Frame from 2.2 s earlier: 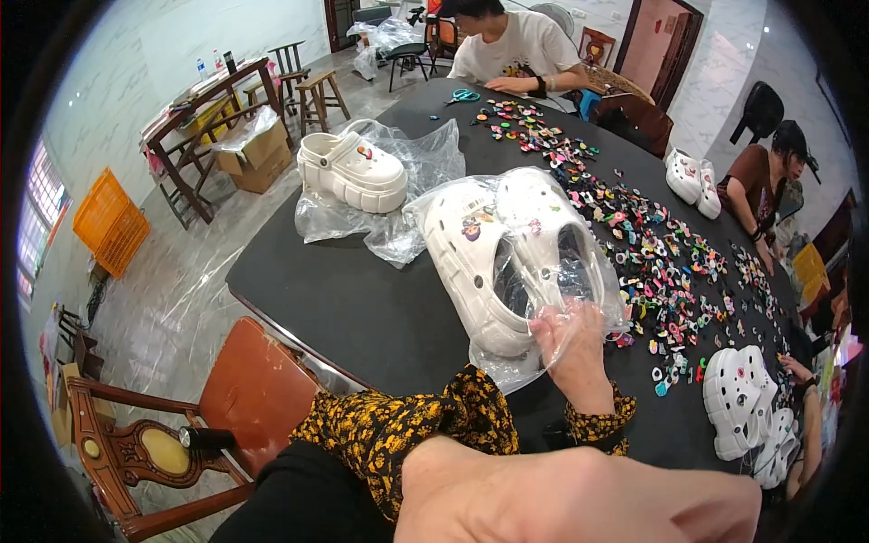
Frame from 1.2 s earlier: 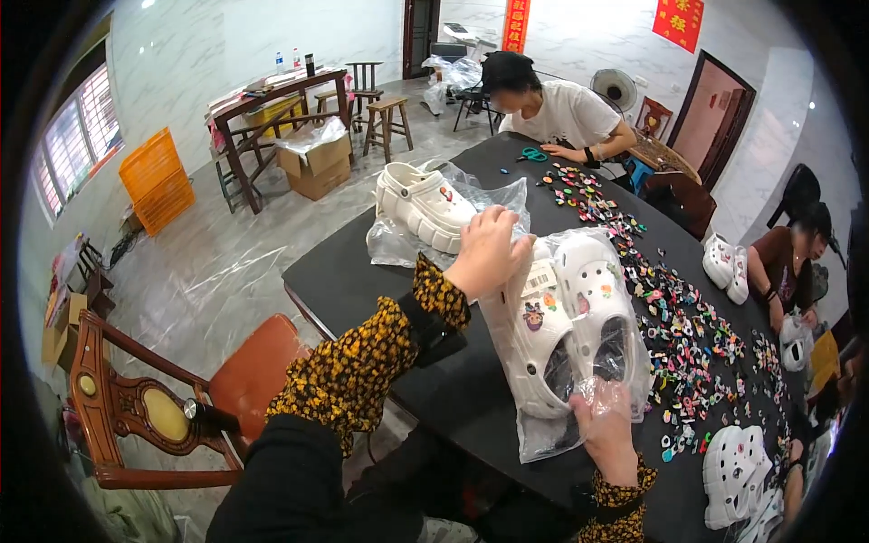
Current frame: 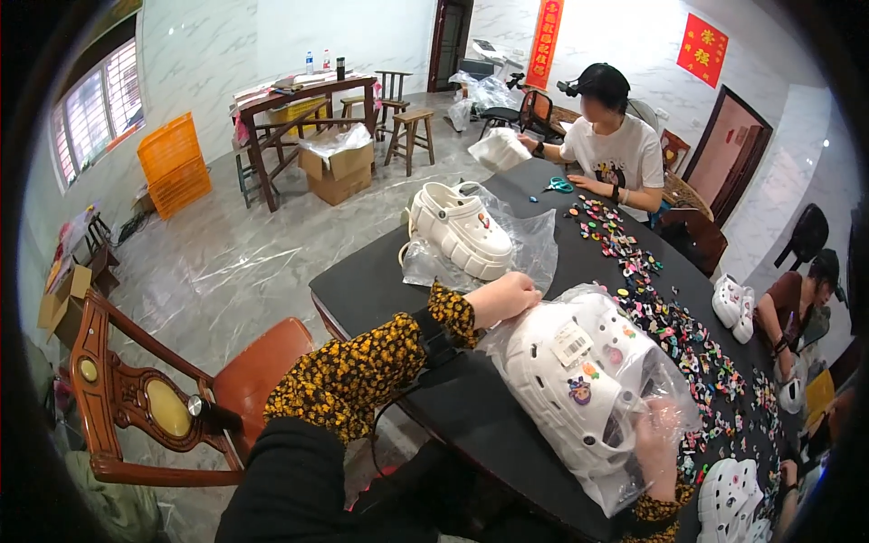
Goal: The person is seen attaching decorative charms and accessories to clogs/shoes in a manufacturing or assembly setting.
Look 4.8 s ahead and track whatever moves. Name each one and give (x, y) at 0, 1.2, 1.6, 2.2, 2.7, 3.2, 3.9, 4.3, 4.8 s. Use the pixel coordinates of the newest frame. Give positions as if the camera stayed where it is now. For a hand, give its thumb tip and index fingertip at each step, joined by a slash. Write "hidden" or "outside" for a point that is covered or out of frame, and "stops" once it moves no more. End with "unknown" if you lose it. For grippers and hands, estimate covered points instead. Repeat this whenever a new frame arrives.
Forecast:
white clog with purple-haired character charm: (568, 387) (593, 454) (585, 456) (578, 466) (582, 477) (616, 451) (604, 446) (594, 465) (586, 494)
white clog with pink charm: (622, 356) (659, 396) (650, 397) (645, 419) (649, 430) (671, 418) (661, 421) (656, 426) (647, 438)
clear plastic bag with barcode label: (595, 391) (613, 419) (607, 429) (586, 426) (579, 428) (602, 410) (567, 378) (546, 371) (573, 413)
left hand: (543, 296)/(534, 307) (568, 317)/(564, 325) (584, 317)/(576, 330) (556, 299)/(538, 314) (542, 294)/(528, 308) (530, 321)/(520, 319) (516, 295)/(515, 312) (498, 279)/(494, 294) (585, 335)/(599, 317)
right hand: (641, 422)/(644, 410) (676, 470)/(677, 458) (665, 479)/(665, 469) (646, 502)/(650, 494) (648, 510)/(654, 502) (676, 464)/(680, 462) (657, 476)/(660, 471) (650, 494)/(655, 485) (648, 505)/(656, 493)

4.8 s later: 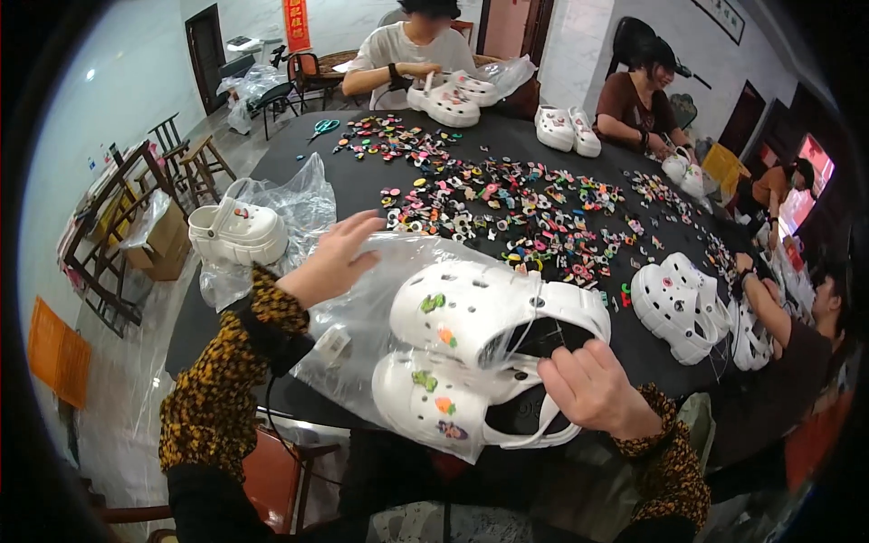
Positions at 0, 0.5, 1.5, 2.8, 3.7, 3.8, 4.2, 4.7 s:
white clog with purple-haired character charm: (468, 405) (479, 409) (470, 384) (479, 377) (462, 379) (459, 381) (464, 390) (470, 391)
clear plastic bag with barcode label: (401, 333) (398, 339) (388, 323) (383, 302) (390, 286) (388, 287) (382, 277) (382, 277)
left hand: (374, 251)/(379, 226) (383, 232)/(366, 241) (370, 425)/(367, 354) (328, 327)/(320, 324) (320, 307)/(325, 300) (323, 302)/(335, 286) (455, 352)/(444, 318) (439, 335)/(444, 319)
right hand: (556, 376)/(552, 361) (566, 385)/(562, 368) (543, 414)/(543, 382) (546, 424)/(562, 412) (525, 433)/(535, 431) (519, 435)/(531, 433) (525, 435)/(527, 432) (529, 392)/(539, 368)

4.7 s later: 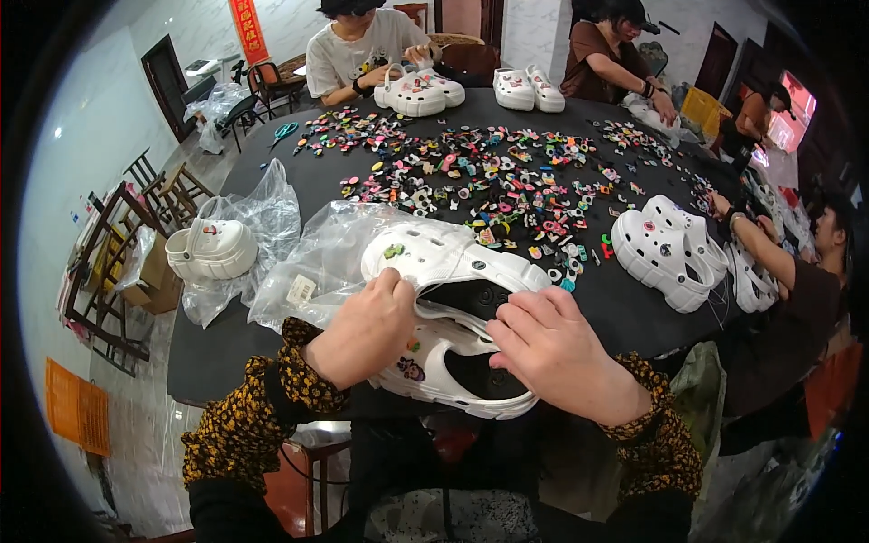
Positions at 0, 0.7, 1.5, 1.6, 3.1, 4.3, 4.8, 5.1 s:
white clog with purple-haired character charm: (434, 368) (435, 362) (447, 378) (449, 376) (526, 351) (314, 301) (300, 300) (300, 300)
white clog with pink charm: (455, 269) (461, 277) (468, 269) (471, 267) (556, 259) (396, 304) (396, 304) (386, 308)
clear plastic bag with barcode label: (339, 265) (337, 254) (373, 285) (373, 282) (286, 251) (252, 251) stops
left hand: (401, 314)/(403, 297) (398, 272)/(404, 261) (319, 231)/(314, 231) (319, 231)/(314, 233) (189, 228)/(197, 231) (274, 316)/(278, 273) (326, 379)/(322, 351) (391, 376)/(365, 344)
right hand: (499, 363)/(504, 336) (511, 349)/(512, 337) (554, 358)/(557, 359) (559, 358)/(562, 357) (607, 333)/(613, 324) (321, 404)/(306, 341) (459, 224)/(452, 217) (477, 225)/(469, 223)

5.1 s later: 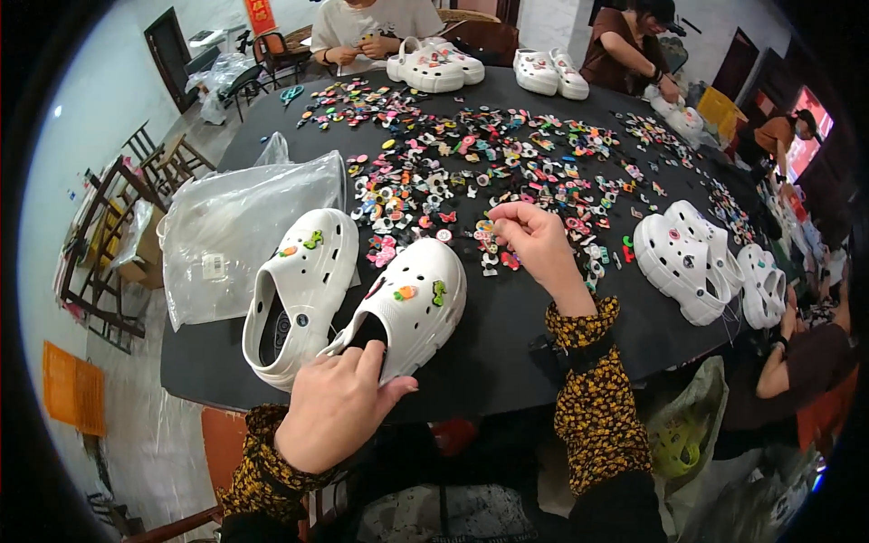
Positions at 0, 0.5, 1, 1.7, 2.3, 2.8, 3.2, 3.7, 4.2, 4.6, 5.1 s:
white clog with pink charm: (401, 315) (406, 315) (409, 310) (411, 325) (413, 328) (402, 327) stops
rounded red shoe charm: (509, 262) (509, 262) (509, 262) (518, 246) (481, 269) (472, 270) (477, 260) (462, 281) (448, 284) stops
left hand: (403, 386)/(375, 351) (404, 400)/(405, 358) (395, 392)/(399, 367) (419, 404)/(415, 385) (428, 408)/(425, 391) (427, 391)/(419, 380) (429, 389)/(420, 381) (439, 394)/(429, 389) (433, 384)/(420, 382) (441, 384)/(426, 383) (440, 382)/(425, 376)
right hand: (501, 220)/(491, 216) (519, 226)/(512, 220) (517, 251)/(513, 246) (522, 246)/(520, 234) (488, 270)/(481, 251) (479, 283)/(467, 260) (484, 258)/(478, 250) (475, 277)/(475, 267) (463, 288)/(460, 278) (455, 277)/(454, 269) (453, 289)/(449, 281)

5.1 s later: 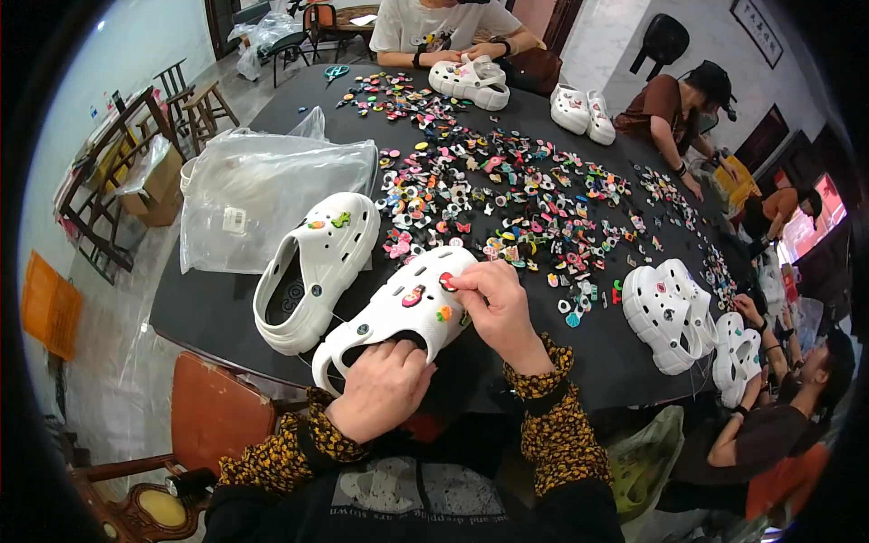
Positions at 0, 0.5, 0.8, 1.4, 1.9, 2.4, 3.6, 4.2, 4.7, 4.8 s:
white clog with purple-haired character charm: (316, 270) (316, 270) (316, 270) (316, 270) (316, 270) (316, 270) (321, 265) (325, 262) (347, 232) (348, 231)
white clog with pink charm: (401, 315) (404, 320) (403, 320) (400, 321) (396, 311) (406, 315) (393, 361) stops
rounded red shoe charm: (448, 281) (451, 283) (451, 287) (444, 292) (430, 272) (431, 276) (446, 330) stops
left hand: (428, 372)/(416, 364) (430, 379)/(422, 368) (426, 379)/(422, 371) (422, 387)/(426, 367) (415, 361)/(406, 352) (403, 354)/(384, 351) (307, 266)/(298, 263) (315, 263)/(297, 267) (326, 264)/(321, 258) (331, 262)/(328, 256)
right hand: (457, 292)/(456, 284) (466, 291)/(459, 286) (474, 306)/(458, 291) (462, 316)/(450, 295) (460, 294)/(438, 279) (515, 244)/(506, 240) (480, 233)/(475, 227) (475, 243)/(472, 232) (499, 244)/(494, 236) (500, 247)/(496, 239)

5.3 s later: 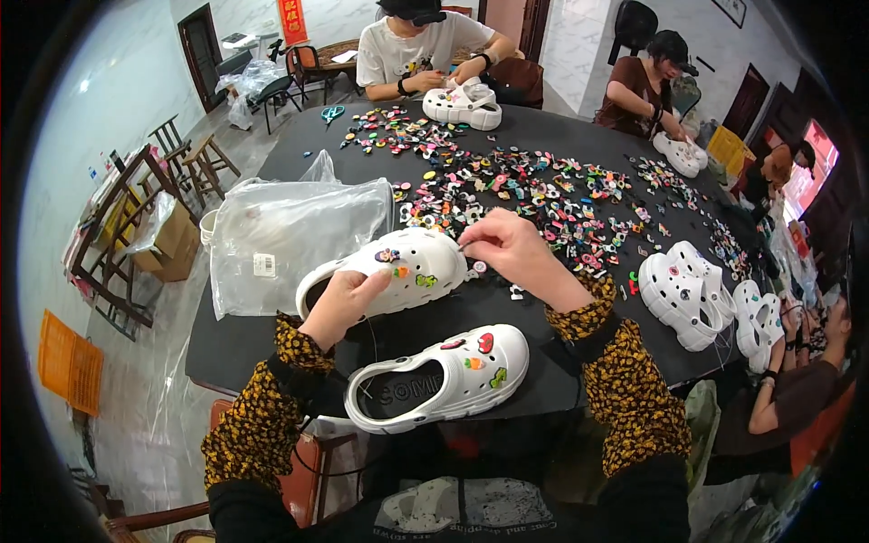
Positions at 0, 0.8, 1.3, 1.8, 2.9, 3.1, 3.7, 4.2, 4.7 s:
white clog with purple-haired character charm: (386, 274) (377, 277) (377, 279) (379, 279) (381, 278) (381, 278) (381, 270) (392, 296) (394, 293)
rounded red shoe charm: (486, 342) (486, 342) (486, 342) (486, 342) (486, 342) (486, 342) (486, 342) (483, 342) (477, 319)
red bow shoe charm: (462, 247) (421, 255) (412, 255) (413, 259) (416, 258) (419, 258) (409, 239) (402, 257) (414, 272)
left hand: (387, 278)/(387, 292) (387, 281)/(397, 288) (390, 282)/(397, 291) (393, 284)/(400, 290) (388, 288)/(396, 295) (389, 291)/(397, 299) (381, 296)/(369, 276) (393, 341)/(375, 315) (397, 354)/(376, 346)
right hand: (471, 251)/(464, 243) (427, 260)/(425, 255) (425, 255)/(424, 252) (440, 268)/(426, 261) (443, 264)/(427, 259) (460, 266)/(447, 269) (545, 370)/(537, 359) (502, 387)/(520, 345) (498, 389)/(509, 351)

